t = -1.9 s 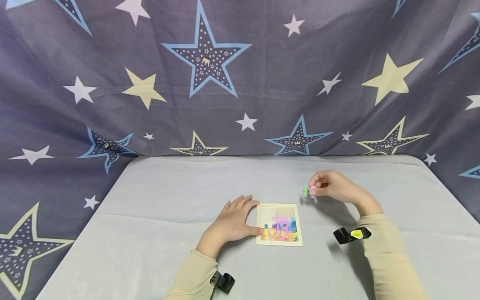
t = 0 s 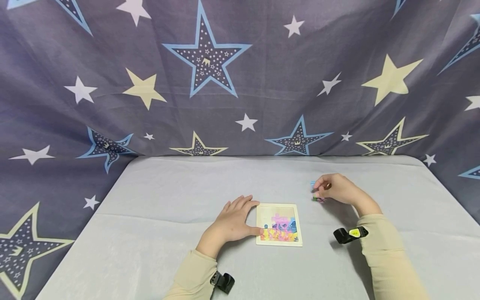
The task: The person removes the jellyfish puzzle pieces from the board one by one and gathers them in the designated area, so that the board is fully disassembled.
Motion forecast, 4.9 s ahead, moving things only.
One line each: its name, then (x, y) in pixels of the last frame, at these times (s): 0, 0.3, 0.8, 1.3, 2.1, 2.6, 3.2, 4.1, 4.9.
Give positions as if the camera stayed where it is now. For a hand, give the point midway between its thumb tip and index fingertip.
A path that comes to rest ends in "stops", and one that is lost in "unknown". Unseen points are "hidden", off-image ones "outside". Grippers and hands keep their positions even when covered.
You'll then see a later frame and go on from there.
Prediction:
pink and purple puzzle piece: (279, 223) (279, 223) (279, 223) (279, 223) (279, 223) (278, 222) (278, 222) (279, 220) (288, 211)
right hand: (307, 193) (297, 196) (284, 206) (275, 216) (273, 223) (273, 223) (273, 223) (273, 222) (282, 208)

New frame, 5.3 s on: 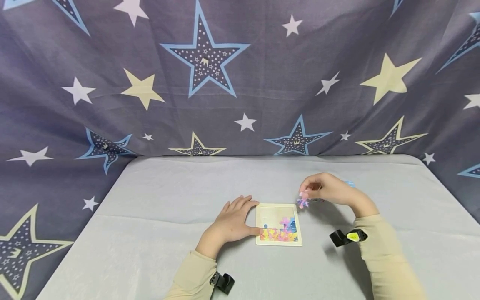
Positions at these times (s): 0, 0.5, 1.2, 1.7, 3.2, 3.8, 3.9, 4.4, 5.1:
pink and purple puzzle piece: (303, 199) (321, 192) (335, 190) (336, 196) stops
right hand: (296, 196) (313, 187) (328, 186) (329, 190) (314, 187) (291, 198) (289, 202) (282, 218) (281, 222)

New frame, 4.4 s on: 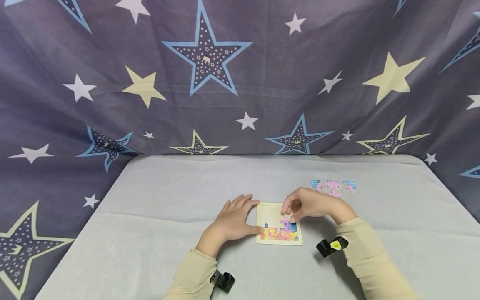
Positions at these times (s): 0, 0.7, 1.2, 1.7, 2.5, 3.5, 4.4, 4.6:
pink and dark blue puzzle piece: (289, 223) (288, 222) (287, 222) (287, 222) (289, 221) (317, 198) (350, 190) (353, 191)
right hand: (283, 217) (282, 222) (282, 221) (282, 222) (283, 221) (310, 198) (341, 187) (345, 188)

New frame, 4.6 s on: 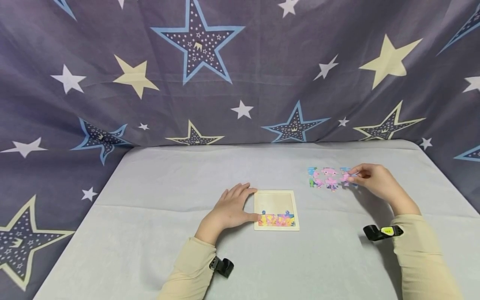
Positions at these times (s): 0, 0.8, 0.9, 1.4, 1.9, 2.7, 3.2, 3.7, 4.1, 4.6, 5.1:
right hand: (341, 176) (341, 181) (341, 180) (337, 178) (313, 181) (288, 192) (276, 198) (265, 206) (259, 213) (260, 217) (260, 217)

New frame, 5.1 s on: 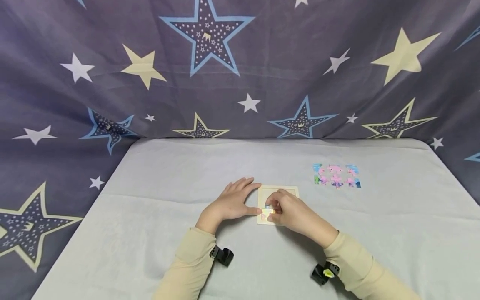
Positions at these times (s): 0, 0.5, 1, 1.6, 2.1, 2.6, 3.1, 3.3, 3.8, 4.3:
yellow-orange corner puzzle piece with blue tab: (266, 214) (266, 213) (273, 205) (299, 189) (316, 185) (324, 189) (324, 193) stops
right hand: (264, 212) (265, 209) (268, 199) (294, 185) (310, 180) (318, 183) (317, 188) (317, 189) (316, 187) (306, 187)

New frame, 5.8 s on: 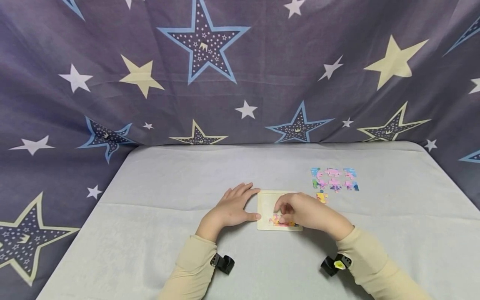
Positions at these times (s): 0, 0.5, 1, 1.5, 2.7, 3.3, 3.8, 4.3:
pink and yellow puzzle piece: (279, 222) (278, 221) (278, 221) (278, 220) (281, 219) (285, 213) (302, 203) (317, 198)
right hand: (274, 215) (273, 220) (273, 220) (273, 220) (276, 216) (278, 208) (294, 200) (307, 195)

